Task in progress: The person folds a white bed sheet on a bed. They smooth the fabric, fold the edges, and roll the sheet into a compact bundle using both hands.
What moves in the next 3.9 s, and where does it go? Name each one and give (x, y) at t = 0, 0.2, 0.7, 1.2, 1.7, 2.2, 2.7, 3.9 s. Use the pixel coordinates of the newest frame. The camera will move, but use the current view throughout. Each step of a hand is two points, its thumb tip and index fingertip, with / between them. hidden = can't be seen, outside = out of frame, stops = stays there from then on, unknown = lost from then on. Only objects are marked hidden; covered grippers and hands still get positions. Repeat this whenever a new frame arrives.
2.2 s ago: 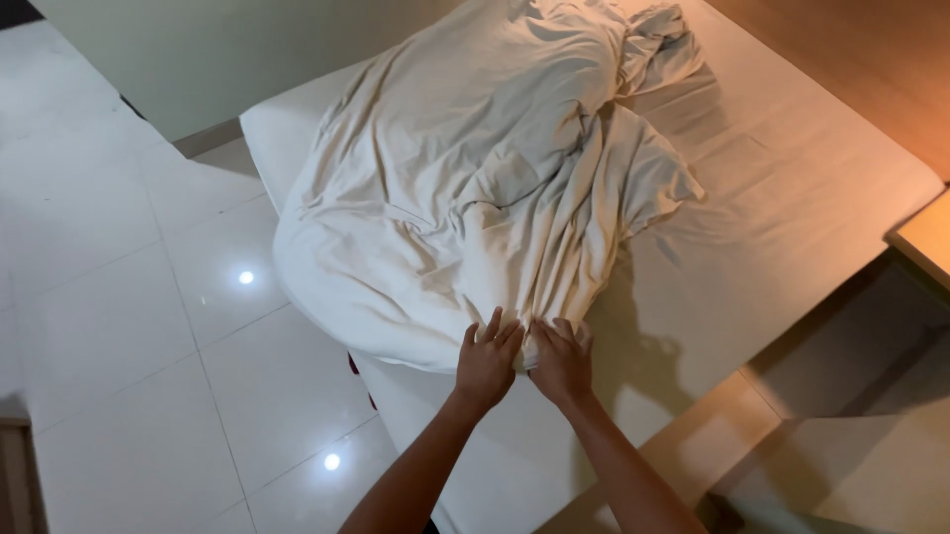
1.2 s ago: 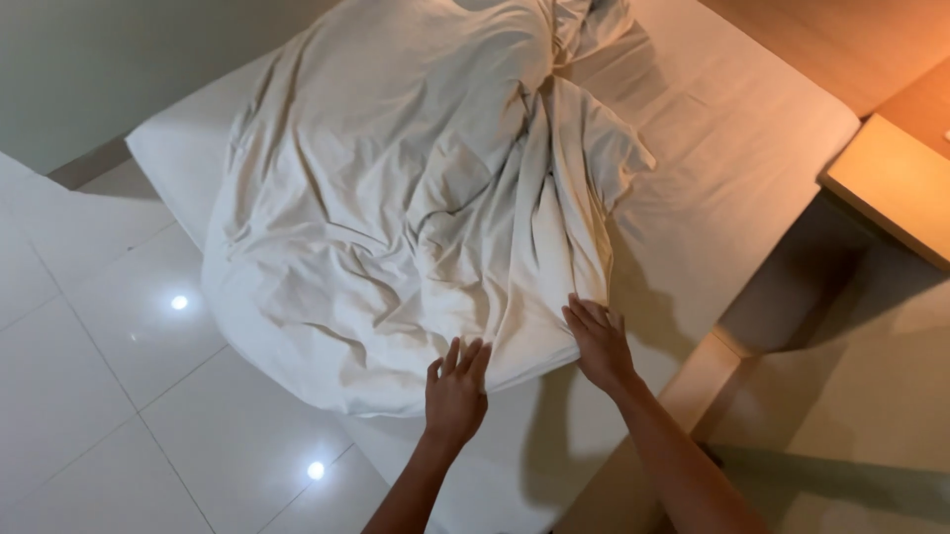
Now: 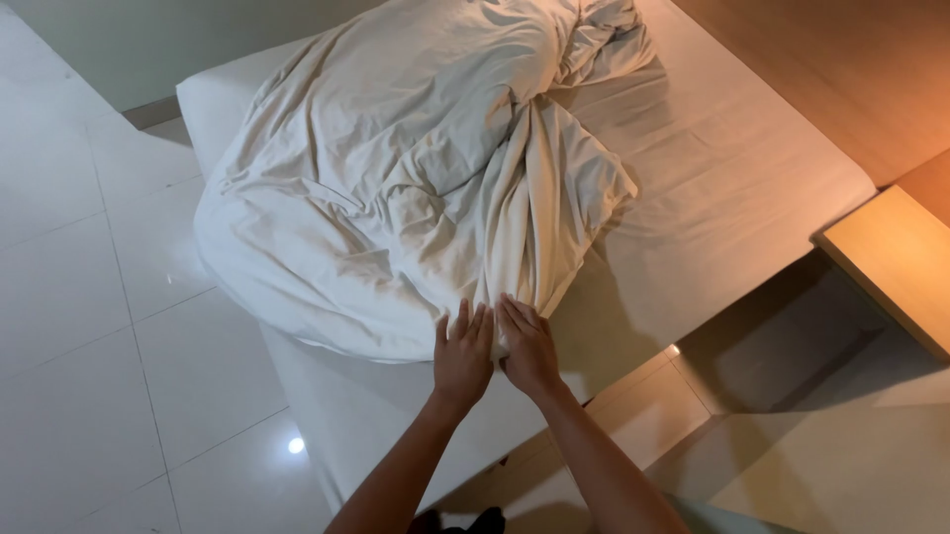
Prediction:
white duvet sheet: (419, 175) (421, 175) (428, 174) (419, 169) (464, 170) (514, 168) (517, 157) (547, 150)
left hand: (478, 347)/(486, 309) (474, 344)/(486, 308) (474, 342)/(489, 300) (483, 338)/(495, 300) (584, 329)/(593, 281) (612, 314)/(618, 273) (613, 305)/(622, 260) (703, 256)/(701, 211)
right hand: (507, 348)/(499, 303) (517, 334)/(518, 288) (560, 293)/(554, 262) (587, 308)/(580, 276) (611, 319)/(597, 290) (630, 293)/(627, 256) (642, 249)/(641, 214) (709, 241)/(703, 211)

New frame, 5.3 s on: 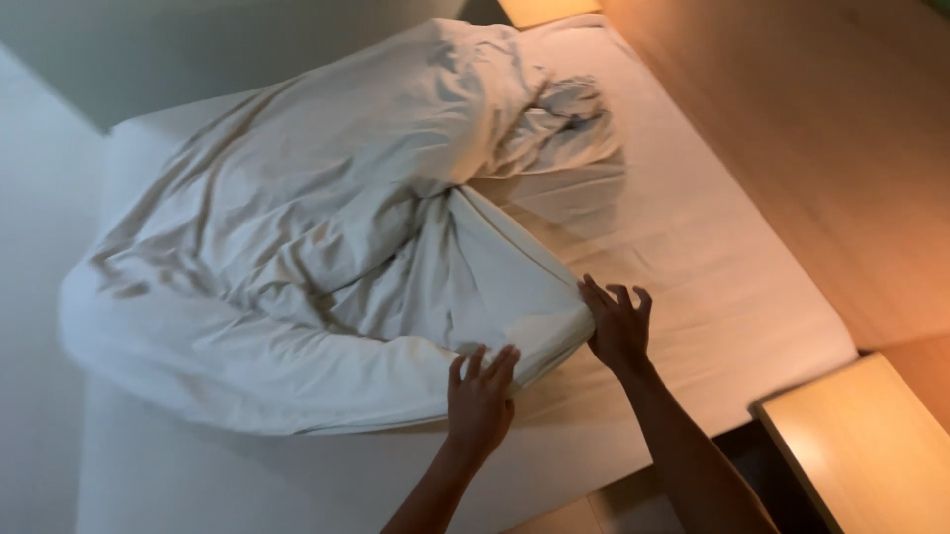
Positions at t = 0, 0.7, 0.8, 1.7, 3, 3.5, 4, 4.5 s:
white duvet sheet: (338, 240) (343, 233) (346, 231) (405, 218) (403, 223) (387, 222) (356, 217) (386, 196)
left hand: (499, 396)/(513, 350) (558, 346)/(553, 295) (564, 337)/(560, 293) (549, 355)/(563, 306) (586, 323)/(595, 288) (562, 338)/(575, 297) (573, 329)/(589, 290) (620, 301)/(622, 245)
right hand: (585, 317)/(583, 283) (570, 327)/(574, 290) (571, 327)/(575, 288) (595, 290)/(596, 253) (601, 313)/(607, 270) (591, 299)/(597, 259) (645, 266)/(639, 231) (630, 278)/(624, 249)

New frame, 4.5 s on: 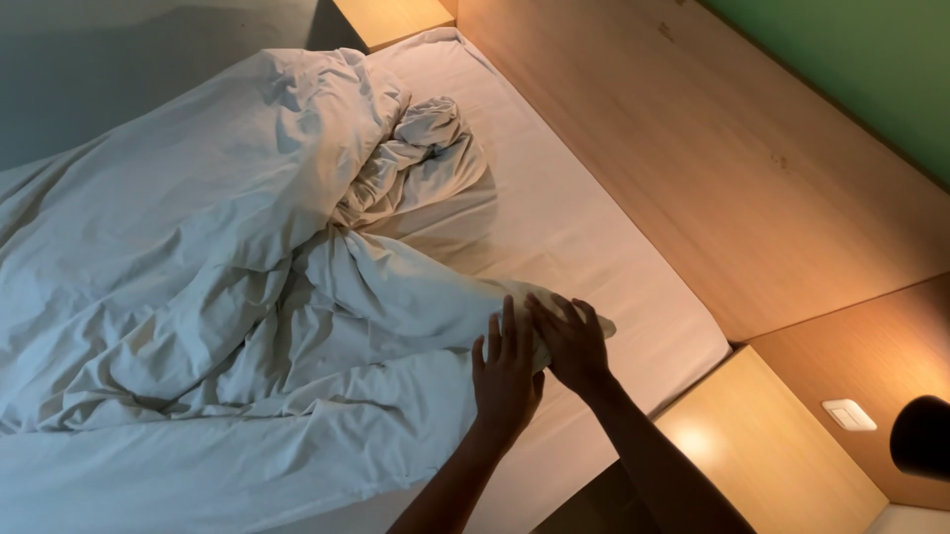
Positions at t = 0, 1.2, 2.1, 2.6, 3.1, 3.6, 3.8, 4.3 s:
white duvet sheet: (230, 297) (342, 283) (284, 297) (264, 310) (310, 268) (316, 241) (318, 237) (341, 222)
left hand: (535, 370)/(527, 311) (547, 403)/(525, 361) (522, 404)/(502, 369) (578, 409)/(498, 371) (544, 337)/(485, 324) (529, 337)/(500, 319) (550, 339)/(518, 310) (583, 295)/(559, 270)
right hand: (543, 336)/(531, 307) (584, 324)/(556, 304) (531, 351)/(490, 316) (509, 344)/(477, 342) (513, 317)/(484, 315) (518, 303)/(483, 304) (506, 291)/(472, 285) (542, 251)/(518, 250)

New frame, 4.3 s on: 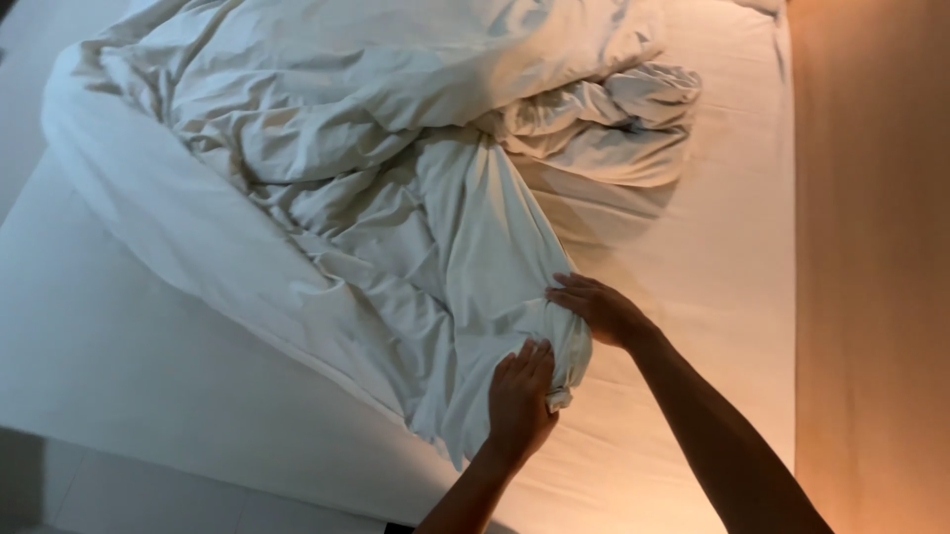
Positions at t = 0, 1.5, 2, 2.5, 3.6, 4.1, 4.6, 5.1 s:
white duvet sheet: (356, 148) (527, 183) (505, 171) (505, 171) (503, 231) (495, 229) (506, 256) (472, 241)
left hand: (554, 394)/(549, 350) (708, 497)/(696, 438) (598, 404)/(601, 372) (523, 395)/(536, 363) (509, 379)/(532, 355) (505, 393)/(531, 381) (487, 468)/(515, 447) (423, 378)/(458, 363)
right hand: (574, 314)/(548, 294) (754, 433)/(734, 397) (694, 415)/(694, 381) (607, 416)/(624, 379) (575, 403)/(602, 372) (589, 425)/(606, 390) (565, 505)/(597, 461) (477, 432)/(503, 393)

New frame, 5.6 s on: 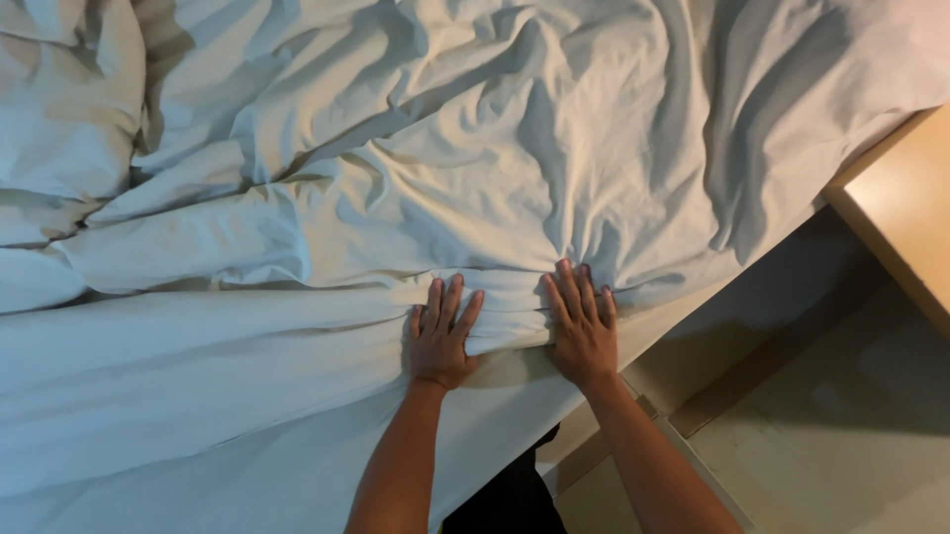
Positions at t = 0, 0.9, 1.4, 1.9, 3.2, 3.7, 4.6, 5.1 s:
white duvet sheet: (371, 178) (339, 183) (326, 181) (280, 196) (153, 192) (159, 197) (158, 213) (116, 217)
left hand: (471, 338)/(478, 292) (481, 314)/(473, 260) (479, 355)/(489, 318) (368, 357)/(378, 322) (224, 339)/(206, 288) (228, 335)/(209, 287) (240, 413)/(252, 380) (136, 390)/(126, 334)
right hand: (552, 327)/(549, 276) (560, 280)/(548, 237) (568, 330)/(551, 285) (502, 362)/(495, 308) (317, 340)/(297, 288) (329, 340)/(294, 284) (359, 425)/(348, 372) (235, 418)/(207, 364)

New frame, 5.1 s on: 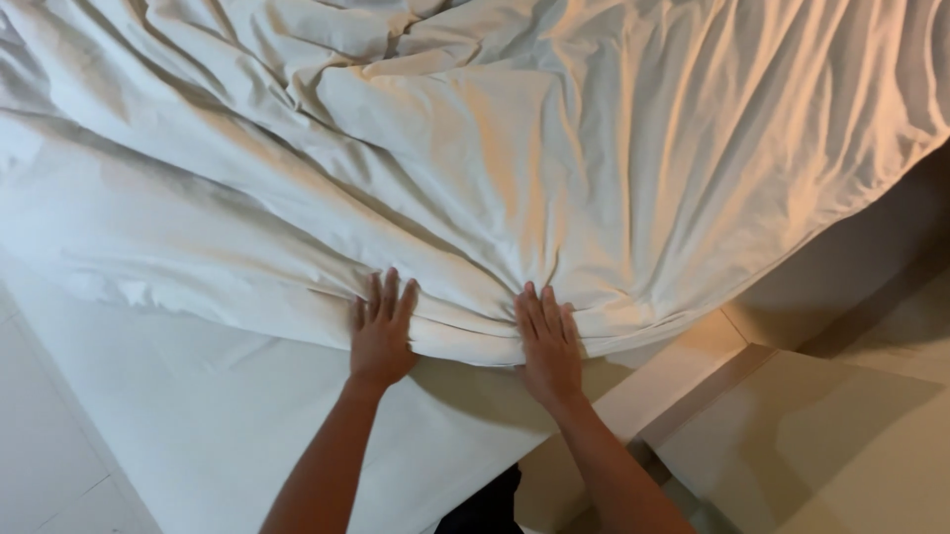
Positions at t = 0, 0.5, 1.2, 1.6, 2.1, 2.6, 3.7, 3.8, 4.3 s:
white duvet sheet: (460, 148) (432, 155) (426, 158) (415, 166) (384, 180) (343, 202) (302, 193) stops
left hand: (406, 343)/(411, 280) (404, 336)/(410, 274) (410, 338)/(414, 272) (400, 331)/(406, 267) (391, 416)/(400, 371) (333, 453)/(349, 395) (201, 353)/(219, 305) (199, 351)/(219, 304) (200, 348)/(217, 297)
right hand: (527, 354)/(518, 295) (520, 340)/(517, 289) (522, 340)/(521, 290) (512, 343)/(510, 280) (527, 412)/(504, 347) (423, 462)/(422, 390) (352, 429)/(345, 369) (349, 430)/(347, 368) (350, 418)/(355, 367)

